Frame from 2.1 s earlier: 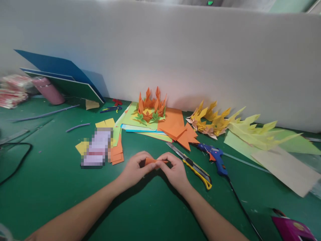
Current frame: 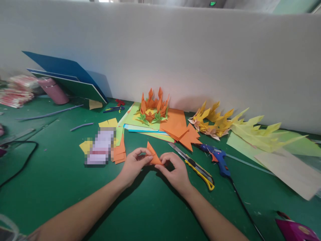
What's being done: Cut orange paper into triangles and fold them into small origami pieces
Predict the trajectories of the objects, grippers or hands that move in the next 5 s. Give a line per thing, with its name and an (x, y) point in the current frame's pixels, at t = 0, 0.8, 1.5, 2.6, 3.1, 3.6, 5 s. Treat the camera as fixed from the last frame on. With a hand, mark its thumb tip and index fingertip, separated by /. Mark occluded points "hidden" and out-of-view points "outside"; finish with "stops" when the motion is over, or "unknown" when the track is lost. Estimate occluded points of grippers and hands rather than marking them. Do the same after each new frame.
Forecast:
left hand: (156, 156)/(149, 155) (156, 159)/(152, 151) (154, 158)/(150, 152) (155, 160)/(156, 157) (159, 164)/(159, 157) (156, 165)/(157, 157) (155, 166)/(160, 160)
right hand: (156, 163)/(163, 167) (158, 163)/(161, 163) (158, 163)/(159, 162) (156, 164)/(154, 165) (157, 162)/(156, 165) (156, 162)/(157, 165) (155, 164)/(156, 167)

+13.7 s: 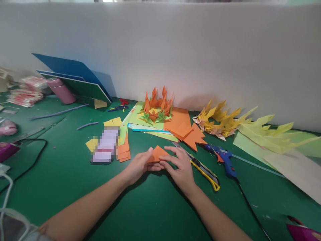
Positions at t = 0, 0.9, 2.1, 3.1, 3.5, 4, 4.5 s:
small folded orange origami paper: (158, 155) (156, 160) (159, 164) (158, 166) stops
left hand: (158, 150)/(162, 158) (161, 157)/(159, 159) (163, 161)/(158, 160) (161, 159)/(159, 161) (161, 159)/(157, 163) (160, 158)/(157, 162) (159, 155)/(157, 160)

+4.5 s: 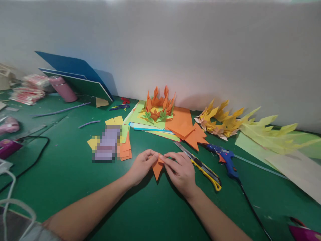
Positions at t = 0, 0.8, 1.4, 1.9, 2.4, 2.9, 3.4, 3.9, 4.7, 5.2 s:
small folded orange origami paper: (158, 167) (157, 166) (161, 161) (162, 160) (161, 159) (159, 162) (158, 160) (159, 160) (160, 169) (158, 162)
left hand: (161, 154)/(158, 159) (161, 153)/(158, 156) (135, 141)/(129, 133) (132, 143)/(125, 133) (133, 145)/(127, 134) (162, 158)/(162, 153) (164, 159)/(157, 154) (164, 160)/(156, 157) (163, 159)/(157, 161) (159, 150)/(153, 157)
right hand: (166, 160)/(159, 157) (168, 161)/(158, 157) (166, 157)/(166, 161) (167, 156)/(167, 160) (168, 155)/(167, 159) (165, 157)/(165, 160) (167, 155)/(164, 162) (163, 160)/(163, 162) (162, 160)/(165, 168) (161, 149)/(163, 162)

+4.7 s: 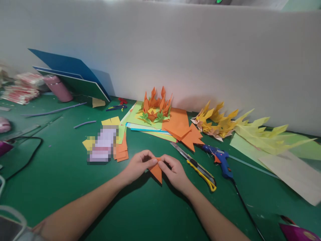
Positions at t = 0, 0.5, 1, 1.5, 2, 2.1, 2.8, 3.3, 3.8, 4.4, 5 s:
small folded orange origami paper: (156, 170) (154, 163) (155, 164) (157, 160) (154, 160) (154, 160) (153, 164) (153, 162) (151, 160) stops
left hand: (160, 159)/(153, 162) (155, 151)/(150, 158) (157, 151)/(150, 160) (160, 157)/(156, 160) (155, 158)/(156, 150) (154, 157)/(156, 152) (154, 159)/(154, 162) (157, 161)/(155, 162) (156, 159)/(149, 165) (156, 159)/(150, 164) (155, 159)/(154, 161)
right hand: (159, 161)/(162, 169) (157, 150)/(159, 163) (156, 157)/(162, 166) (158, 155)/(162, 163) (159, 159)/(156, 147) (160, 158)/(155, 151) (159, 158)/(154, 156) (160, 157)/(156, 158) (160, 158)/(155, 159) (159, 159)/(155, 160) (159, 157)/(156, 155)

